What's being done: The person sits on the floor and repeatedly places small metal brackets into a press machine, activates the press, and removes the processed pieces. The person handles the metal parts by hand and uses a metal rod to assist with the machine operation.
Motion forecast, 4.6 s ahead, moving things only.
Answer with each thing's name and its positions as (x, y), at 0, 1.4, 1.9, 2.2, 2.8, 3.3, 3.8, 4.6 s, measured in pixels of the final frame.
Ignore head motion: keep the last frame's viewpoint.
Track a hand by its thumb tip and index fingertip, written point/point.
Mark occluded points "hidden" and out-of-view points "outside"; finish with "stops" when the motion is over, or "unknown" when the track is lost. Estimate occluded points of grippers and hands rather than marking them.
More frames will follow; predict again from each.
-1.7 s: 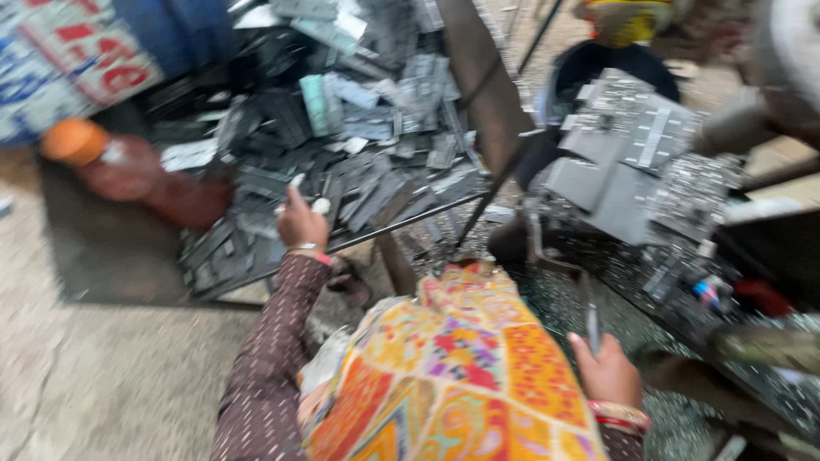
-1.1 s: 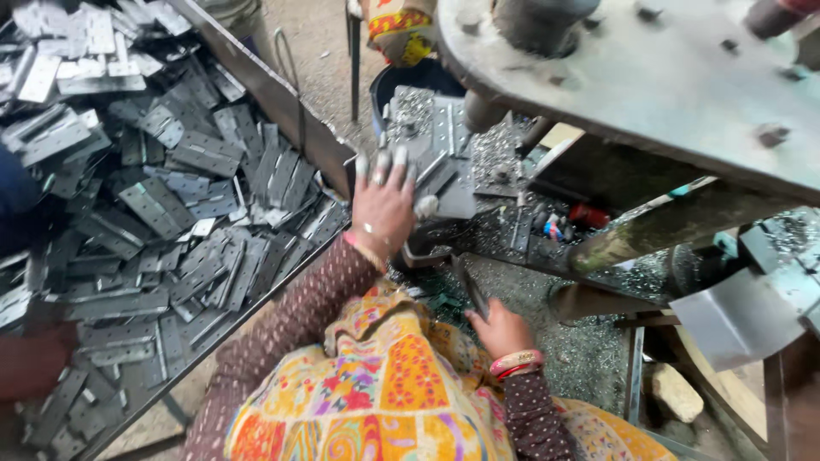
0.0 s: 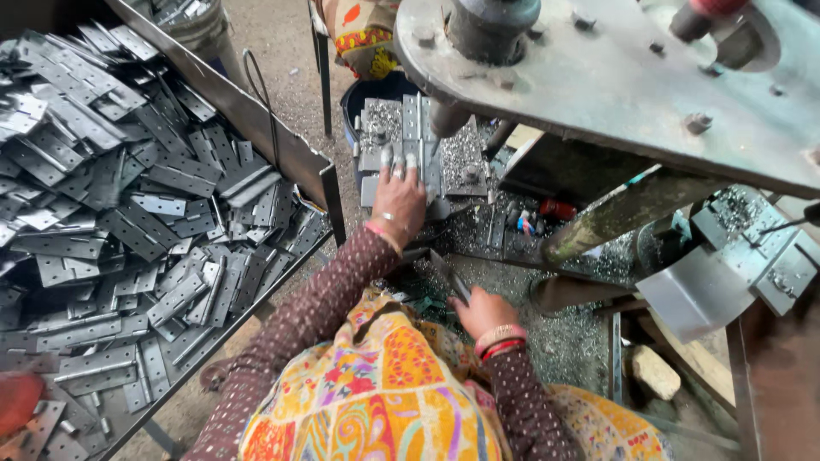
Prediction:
bent metal lever handle: (450, 275) (445, 288) (454, 280) (452, 278) (446, 280) (439, 290) (441, 287) (446, 277)
perforated steel hinge: (422, 169) (422, 120) (433, 212) (416, 174) (423, 191) (418, 178) (420, 157) (415, 130)
left hand: (417, 196)/(414, 179) (414, 170)/(412, 166) (427, 237)/(427, 220) (423, 208)/(421, 202) (421, 221)/(416, 196) (415, 208)/(413, 192) (416, 196)/(413, 188) (415, 183)/(411, 178)
right hand: (454, 305)/(473, 306) (445, 307)/(458, 306) (456, 297)/(473, 289) (452, 297)/(470, 289) (447, 313)/(471, 308) (439, 312)/(458, 311) (441, 309)/(458, 309) (452, 307)/(468, 310)

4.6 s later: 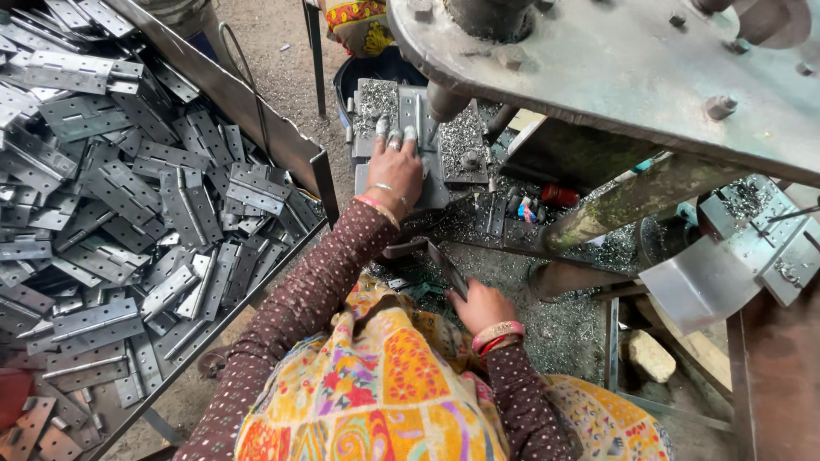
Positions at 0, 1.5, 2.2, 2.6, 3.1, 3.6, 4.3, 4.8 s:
perforated steel hinge: (416, 118) (416, 116) (416, 116) (417, 112) (414, 110) (405, 89) hidden hidden
perforated steel hinge: hidden (380, 181) (420, 166) (418, 164) (416, 163) (413, 150) (416, 124) (414, 125)
left hand: (416, 173)/(412, 168) (403, 221)/(408, 195) (422, 198)/(417, 179) (419, 198)/(411, 180) (419, 189)/(411, 177) (414, 181)/(409, 167) (410, 172)/(408, 161) (406, 165)/(405, 155)

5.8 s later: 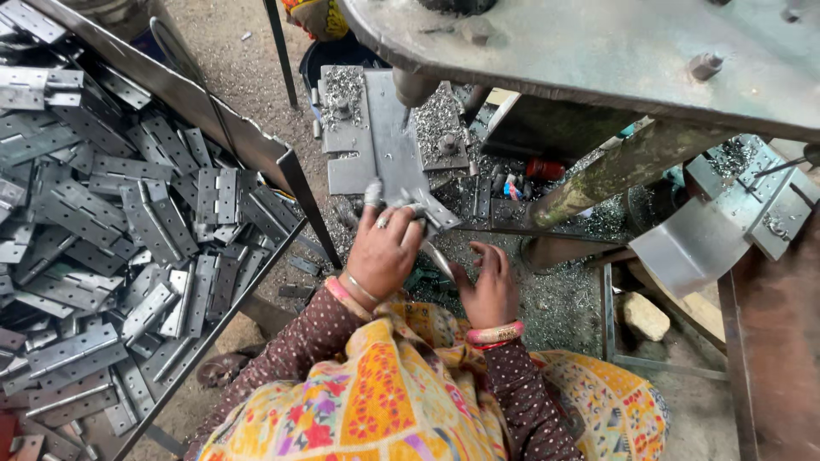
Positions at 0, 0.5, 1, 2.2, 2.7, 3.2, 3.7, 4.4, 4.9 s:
perforated steel hinge: (425, 210) (361, 148) (389, 146) (387, 115) (385, 102) (384, 94) stops
perforated steel hinge: (156, 220) (156, 220) (156, 220) (156, 220) (156, 220) (156, 220) (148, 204) (338, 147) (392, 152)
left hand: (417, 237)/(417, 219) (374, 175)/(352, 141) (396, 182)/(388, 161) (390, 152)/(385, 141) (390, 158)/(386, 146) (348, 186)/(338, 170) (182, 239)/(136, 224) (364, 186)/(335, 159) (398, 185)/(391, 155)
right hand: (453, 264)/(475, 243) (450, 265)/(467, 249) (440, 276)/(456, 263) (439, 282)/(456, 276) (444, 283)/(462, 282) (439, 285)/(457, 281) (440, 277)/(459, 278) (442, 283)/(463, 281) (443, 285)/(466, 284)

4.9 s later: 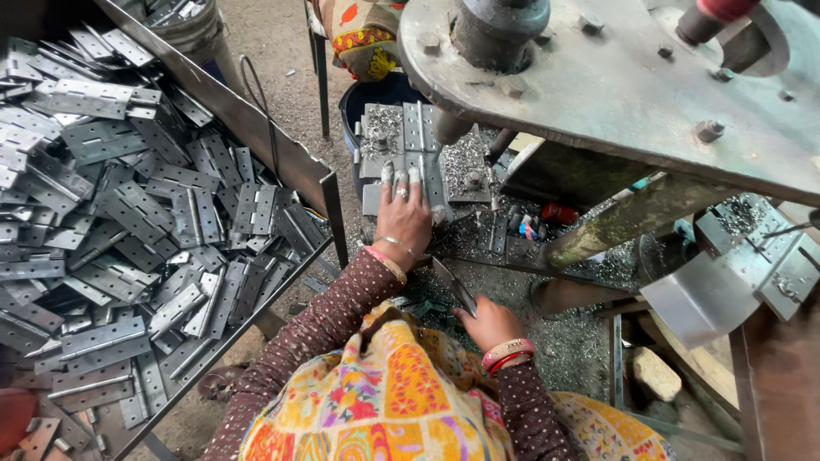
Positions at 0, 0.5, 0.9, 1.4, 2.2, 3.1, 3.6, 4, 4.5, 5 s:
perforated steel hinge: (420, 128) (420, 128) (421, 107) hidden hidden hidden hidden hidden hidden hidden
perforated steel hinge: (422, 181) (423, 179) (424, 157) (423, 143) (420, 137) (440, 236) (399, 194) (423, 201) (420, 184) (419, 176)
left hand: (424, 211)/(420, 183) (427, 203)/(416, 187) (425, 199)/(421, 186) (420, 187)/(416, 181) (417, 171)/(417, 161) (434, 248)/(433, 239) (409, 210)/(404, 183) (423, 232)/(415, 210) (420, 210)/(415, 184) (425, 215)/(412, 185)
right hand: (456, 312)/(477, 313) (453, 316)/(471, 321) (446, 316)/(460, 316) (447, 315)/(462, 312) (457, 306)/(473, 307) (456, 310)/(476, 311) (452, 311)/(472, 308) (449, 313)/(470, 312) (447, 318)/(465, 319) (442, 321)/(455, 323)

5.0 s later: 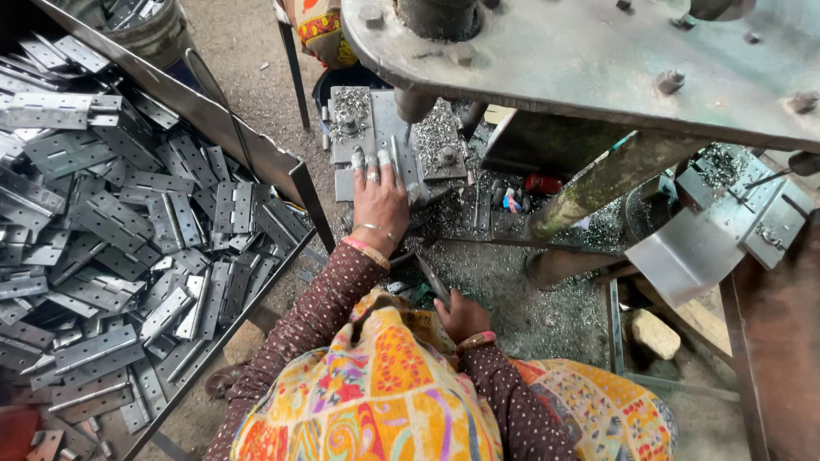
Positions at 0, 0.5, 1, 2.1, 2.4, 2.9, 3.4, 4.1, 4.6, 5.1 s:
bent metal lever handle: (432, 278) (432, 282) (434, 280) (436, 265) (440, 269) stops
perforated steel hinge: (397, 163) (396, 156) (394, 136) (399, 118) (399, 118) (399, 118) (399, 118) (399, 118) (398, 109) (396, 112)
perforated steel hinge: (100, 351) (100, 351) (100, 351) (100, 351) (86, 353) (154, 304) (398, 180) (404, 166) stops
left hand: (406, 200)/(390, 172) (399, 180)/(391, 155) (398, 170)/(392, 159) (219, 256)/(218, 237) (146, 329)/(143, 302) (173, 307)/(177, 293) (396, 210)/(395, 180) (407, 204)/(402, 191) (416, 201)/(405, 185) (405, 198)/(403, 186)
right hand: (434, 305)/(448, 306) (435, 301)/(449, 298) (437, 301)/(448, 295) (439, 293)/(460, 297) (442, 295)/(460, 298) (444, 296)/(464, 298) (449, 298)/(469, 296) (443, 301)/(461, 304) (444, 300)/(459, 301) (447, 302)/(465, 303)

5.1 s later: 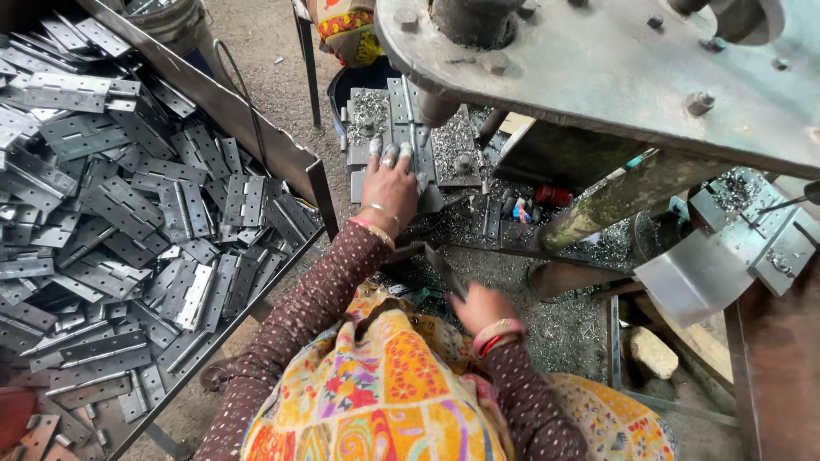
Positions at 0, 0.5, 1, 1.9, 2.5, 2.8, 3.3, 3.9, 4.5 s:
perforated steel hinge: (413, 152) (408, 150) (413, 150) (412, 131) (410, 106) (418, 164) (419, 178) (402, 157) (419, 180)
left hand: (412, 190)/(409, 178) (417, 191)/(406, 180) (400, 187)/(413, 176) (406, 183)/(403, 180) (408, 154)/(405, 153) (419, 210)/(413, 194) (426, 203)/(420, 197) (387, 185)/(386, 160) (412, 217)/(406, 202)
right hand: (448, 298)/(466, 300) (445, 290)/(463, 291) (448, 297)/(467, 300) (441, 306)/(458, 307) (443, 301)/(459, 296) (453, 279)/(471, 274) (449, 281)/(468, 274) stops

